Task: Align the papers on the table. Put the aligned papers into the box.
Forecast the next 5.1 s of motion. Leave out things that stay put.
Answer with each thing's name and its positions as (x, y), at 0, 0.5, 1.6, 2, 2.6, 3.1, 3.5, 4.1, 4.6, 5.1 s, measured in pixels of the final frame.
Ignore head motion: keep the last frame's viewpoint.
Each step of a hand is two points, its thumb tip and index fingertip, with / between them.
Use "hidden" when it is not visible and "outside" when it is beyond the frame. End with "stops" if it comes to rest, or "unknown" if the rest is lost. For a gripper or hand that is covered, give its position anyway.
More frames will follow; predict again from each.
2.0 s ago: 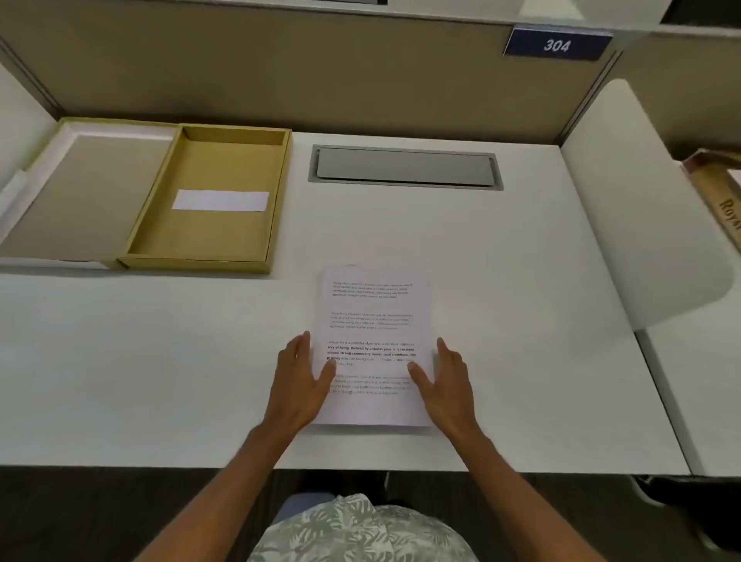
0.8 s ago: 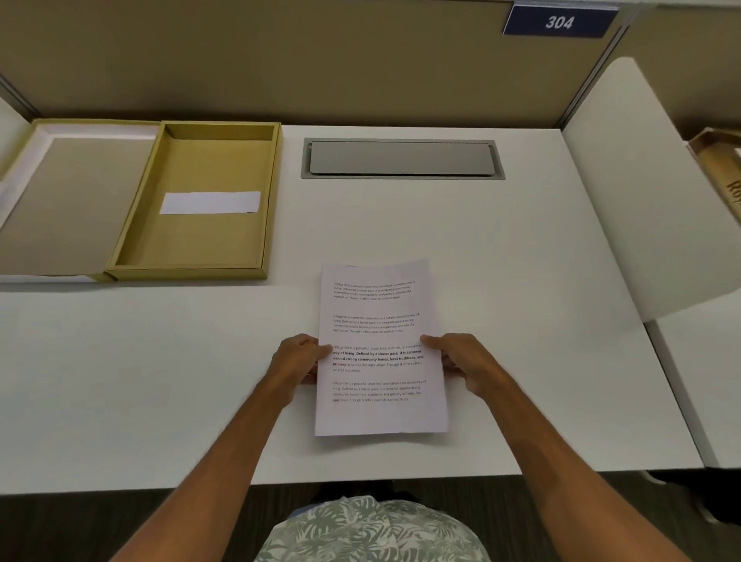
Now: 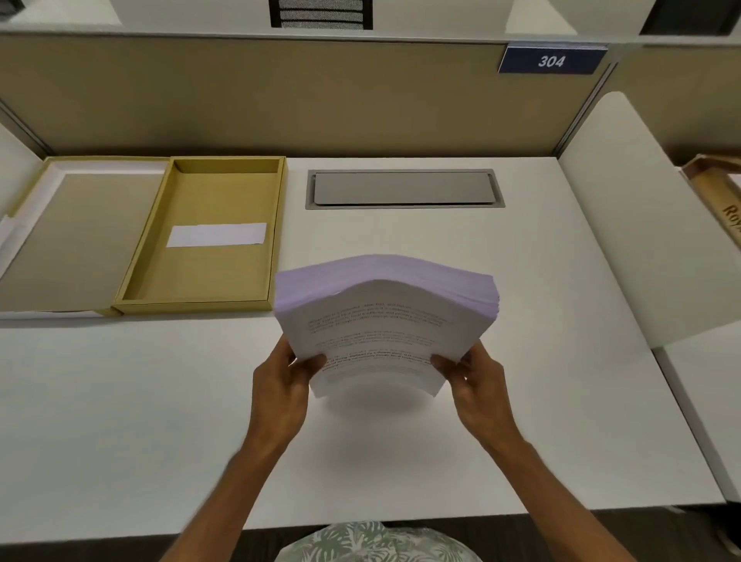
stack of printed papers: (384, 327) (382, 347) (382, 340) (382, 341) (381, 346) (377, 347) (381, 341) (377, 345) (378, 344) (358, 340)
left hand: (314, 360)/(319, 337) (311, 373)/(313, 345) (299, 300)/(308, 310) (301, 294)/(308, 321) (338, 356)/(336, 318) (342, 351)/(340, 312) (349, 350)/(337, 307) (341, 353)/(331, 312) (313, 362)/(308, 335) (298, 331)/(289, 313)
right hand: (437, 359)/(440, 331) (435, 366)/(433, 347) (465, 307)/(452, 307) (461, 297)/(454, 320) (420, 362)/(418, 322) (413, 356)/(414, 315) (413, 356)/(415, 314) (413, 362)/(416, 317) (435, 361)/(438, 334) (414, 317)/(415, 298)

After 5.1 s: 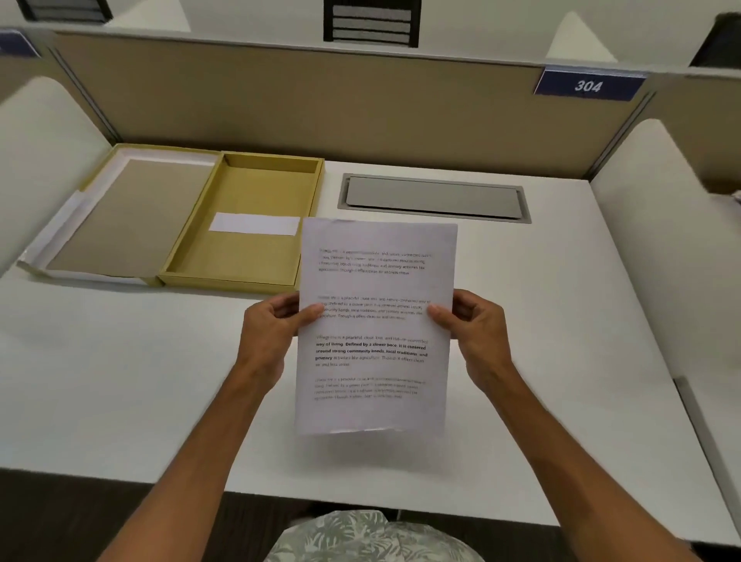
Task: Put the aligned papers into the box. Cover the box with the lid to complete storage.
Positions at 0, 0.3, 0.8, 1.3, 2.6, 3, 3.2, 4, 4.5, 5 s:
stack of printed papers: (375, 326) (340, 307) (256, 237) (246, 202) (253, 217) (253, 217) (251, 215) (258, 219) (255, 216) (248, 214)
left hand: (321, 309)/(314, 293) (289, 288)/(284, 280) (209, 214)/(201, 211) (211, 183)/(206, 183) (228, 195)/(221, 196) (229, 192)/(218, 193) (225, 194)/(218, 195) (238, 267)/(207, 212) (238, 265)/(203, 209) (141, 256)/(131, 255)
right hand: (430, 308)/(433, 292) (390, 283)/(397, 268) (293, 217)/(311, 206) (275, 182)/(283, 178) (278, 200)/(280, 201) (272, 196)/(285, 200) (277, 192)/(284, 197) (254, 179)/(273, 182) (252, 178)/(271, 169) (221, 236)/(235, 223)

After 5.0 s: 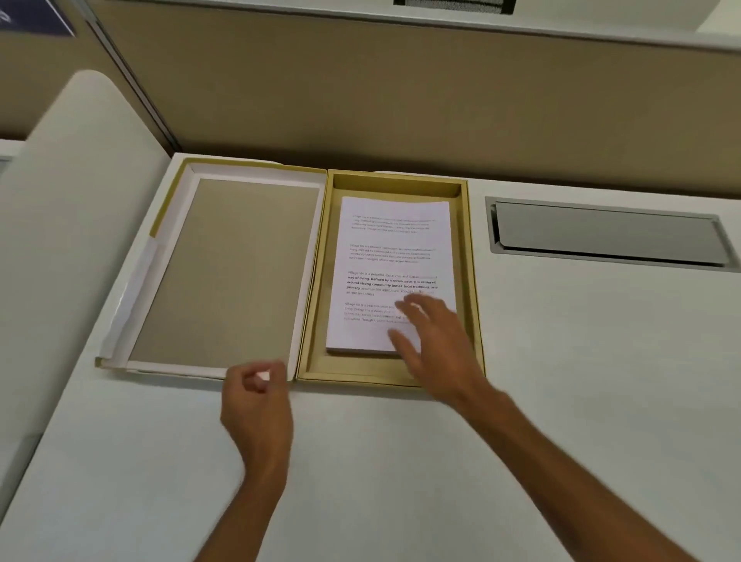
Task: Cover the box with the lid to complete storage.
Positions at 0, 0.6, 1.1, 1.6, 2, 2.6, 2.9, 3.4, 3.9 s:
yellow box lid: (225, 270) (215, 268) (226, 222) (369, 243) (384, 274) (393, 279) stops
left hand: (281, 362)/(269, 363) (239, 375)/(225, 377) (273, 374)/(229, 361) (341, 391)/(310, 355) (343, 401)/(334, 364) (356, 415)/(351, 372) (366, 421)/(356, 372) (374, 399)/(357, 369) (353, 259)/(329, 226)
right hand: (394, 333)/(401, 305) (359, 428)/(377, 386) (358, 434)/(377, 386) (365, 431)/(375, 383) (409, 407)/(444, 370) (487, 380)/(487, 379) (490, 379)/(490, 379) (479, 372)/(496, 360) (444, 249)/(456, 235)

